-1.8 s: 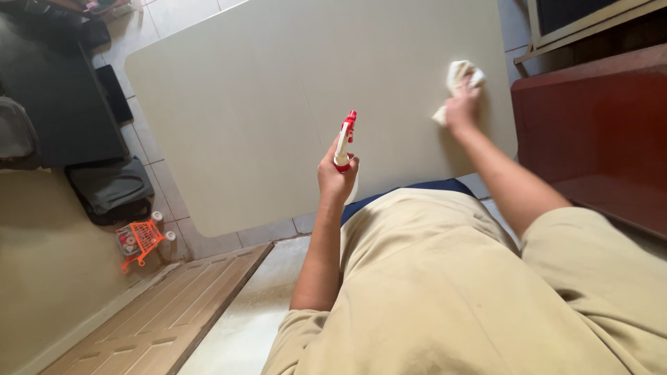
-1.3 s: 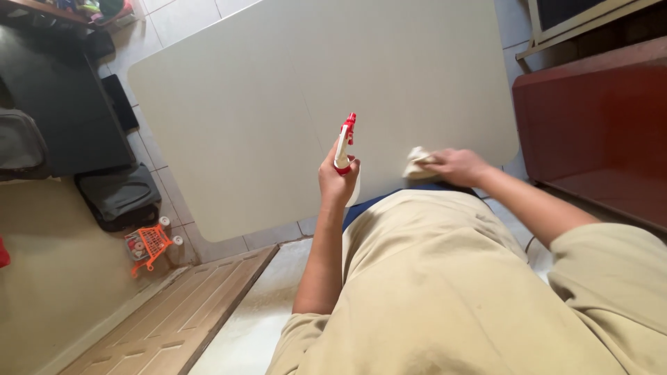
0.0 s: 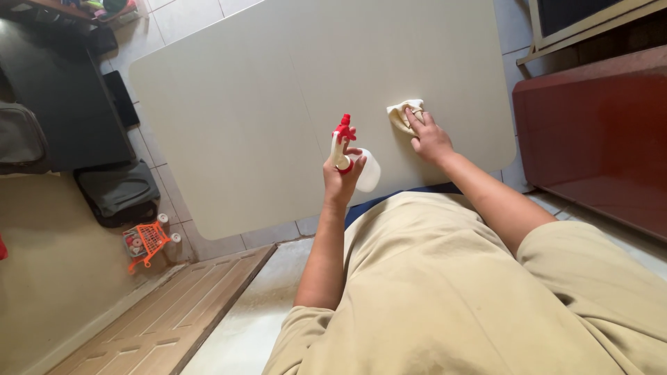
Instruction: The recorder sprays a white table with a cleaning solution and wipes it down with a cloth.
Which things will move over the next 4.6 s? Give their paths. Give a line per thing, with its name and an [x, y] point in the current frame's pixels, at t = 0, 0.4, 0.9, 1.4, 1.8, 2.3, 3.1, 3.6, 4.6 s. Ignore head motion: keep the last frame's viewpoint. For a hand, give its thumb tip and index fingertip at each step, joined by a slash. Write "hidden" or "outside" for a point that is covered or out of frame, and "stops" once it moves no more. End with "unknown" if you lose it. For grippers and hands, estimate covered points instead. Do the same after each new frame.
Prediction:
white spray bottle with red nozzle: [350, 158] [356, 163] [351, 164] [352, 168] [353, 164] [362, 166] [352, 160] [346, 159] [343, 165]
cream cleaning cloth: [405, 116] [405, 114] [397, 153] [450, 67] [396, 128] [400, 154] [414, 93] [451, 117] [415, 152]
left hand: [365, 150]/[359, 139] [366, 159]/[358, 135] [356, 160]/[343, 127] [356, 174]/[362, 141] [355, 167]/[361, 137] [383, 150]/[387, 145] [357, 162]/[368, 138] [347, 163]/[355, 138] [347, 164]/[349, 142]
right hand: [417, 140]/[406, 110] [417, 138]/[405, 108] [420, 166]/[394, 155] [466, 82]/[456, 58] [411, 149]/[395, 127] [413, 164]/[393, 150] [420, 117]/[414, 98] [463, 135]/[455, 115] [432, 164]/[416, 152]

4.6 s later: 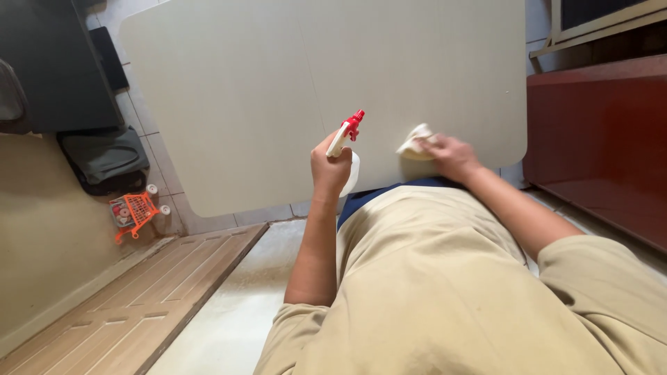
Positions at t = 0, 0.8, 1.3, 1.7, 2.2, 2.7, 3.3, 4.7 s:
white spray bottle with red nozzle: [342, 152] [340, 156] [334, 151] [328, 152] [336, 145] [328, 146] stops
cream cleaning cloth: [416, 143] [478, 76] [361, 140] [394, 111] [363, 81] [371, 149] [394, 98] [462, 88]
left hand: [346, 152]/[349, 129] [340, 155]/[344, 149] [335, 151]/[341, 135] [326, 153]/[332, 136] [336, 145]/[338, 128] [327, 144]/[327, 125] [334, 143]/[331, 124] [327, 144]/[331, 126]
right hand: [432, 156]/[417, 143] [471, 97]/[484, 65] [384, 154]/[362, 152] [416, 120]/[396, 110] [377, 107]/[365, 81] [391, 149]/[375, 150] [410, 123]/[395, 103] [476, 104]/[462, 85]

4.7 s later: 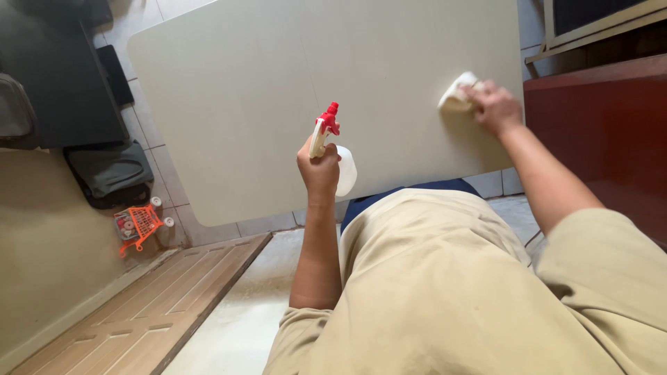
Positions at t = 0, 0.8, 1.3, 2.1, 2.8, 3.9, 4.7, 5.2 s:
cream cleaning cloth: [460, 93] [441, 140] [446, 94] [459, 79] [412, 114] [358, 164] [368, 142] [414, 99]
left hand: [327, 149]/[331, 131] [333, 151]/[334, 132] [333, 152]/[334, 134] [333, 157]/[338, 139] [326, 155]/[330, 150] [323, 151]/[321, 141] stops
right hand: [474, 108]/[459, 90] [456, 139]/[442, 137] [454, 118]/[447, 101] [458, 101]/[465, 81] [423, 136]/[414, 111] [376, 163]/[361, 168] [391, 151]/[369, 147] [430, 117]/[412, 99]

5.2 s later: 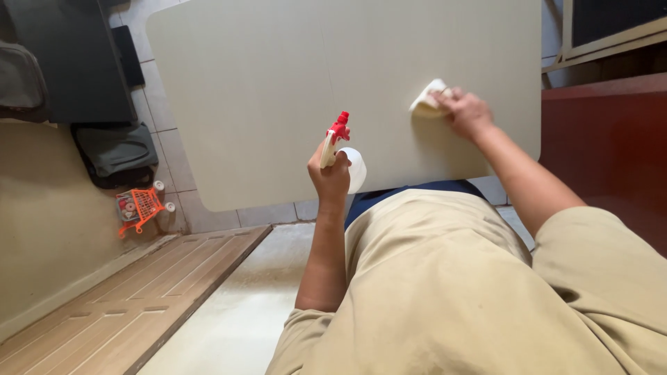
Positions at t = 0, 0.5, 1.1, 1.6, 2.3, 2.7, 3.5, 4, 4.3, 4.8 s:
white spray bottle with red nozzle: [340, 155] [345, 152] [347, 153] [347, 151] [351, 152] [350, 152] [359, 153] [373, 171] [363, 173] [368, 156]
cream cleaning cloth: [430, 99] [398, 157] [465, 96] [423, 153] [398, 154] [463, 93] [404, 159] [402, 154] [400, 154] [431, 145]
left hand: [343, 147]/[340, 136] [348, 147]/[347, 135] [350, 146]/[349, 131] [349, 145]/[348, 131] [357, 144]/[355, 130] [352, 145]/[354, 131] [360, 154]/[370, 137] [394, 162]/[399, 157] [389, 165]/[393, 160] [371, 154]/[384, 139]
right hand: [445, 118]/[428, 98] [419, 167]/[398, 161] [462, 120]/[459, 95] [445, 155]/[424, 153] [417, 165]/[394, 158] [476, 112]/[466, 89] [423, 168]/[402, 164] [419, 171]/[403, 165] [418, 172]/[406, 167] [447, 157]/[432, 142]

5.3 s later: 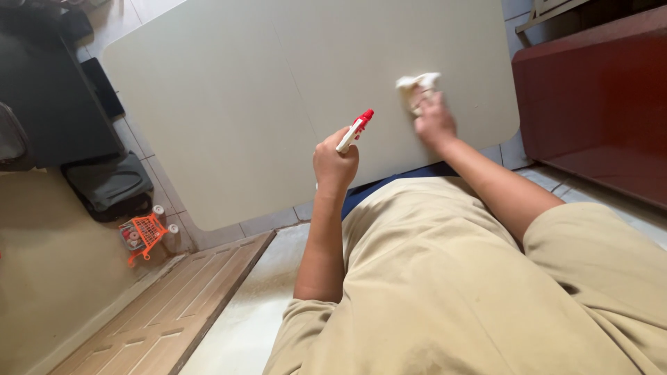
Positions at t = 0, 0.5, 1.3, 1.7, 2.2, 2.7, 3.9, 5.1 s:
white spray bottle with red nozzle: [344, 149] [339, 148] [341, 146] [335, 149] [335, 149] [333, 152] [338, 154] [334, 158]
cream cleaning cloth: [418, 91] [426, 131] [395, 144] [452, 75] [379, 127] [431, 79] [475, 50] [431, 76]
left hand: [347, 151]/[355, 128] [341, 150]/[348, 126] [344, 148]/[349, 123] [340, 152]/[344, 128] [341, 149]/[342, 125] [339, 153]/[340, 129] [339, 158]/[344, 133] [337, 160]/[341, 137]
right hand: [422, 120]/[420, 95] [444, 143]/[428, 130] [418, 155]/[395, 149] [468, 88]/[457, 68] [400, 144]/[379, 131] [447, 95]/[433, 74] [492, 59]/[481, 40] [439, 90]/[442, 58]

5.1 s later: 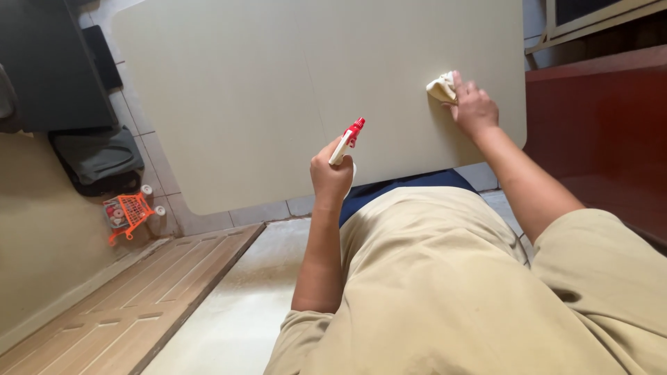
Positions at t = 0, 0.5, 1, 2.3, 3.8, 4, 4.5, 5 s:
cream cleaning cloth: [443, 87] [397, 146] [441, 44] [448, 90] [406, 80] [377, 142] [459, 79] [399, 164]
left hand: [343, 161]/[350, 138] [345, 160]/[347, 135] [343, 163]/[346, 138] [346, 159]/[351, 154] [347, 158]/[346, 137] [346, 156]/[346, 134] [340, 161]/[350, 143] [343, 157]/[349, 135]
right hand: [449, 102]/[456, 71] [406, 152]/[400, 134] [446, 60]/[455, 33] [456, 104]/[462, 78] [415, 98]/[416, 85] [392, 146]/[384, 133] [472, 93]/[475, 70] [410, 166]/[396, 151]

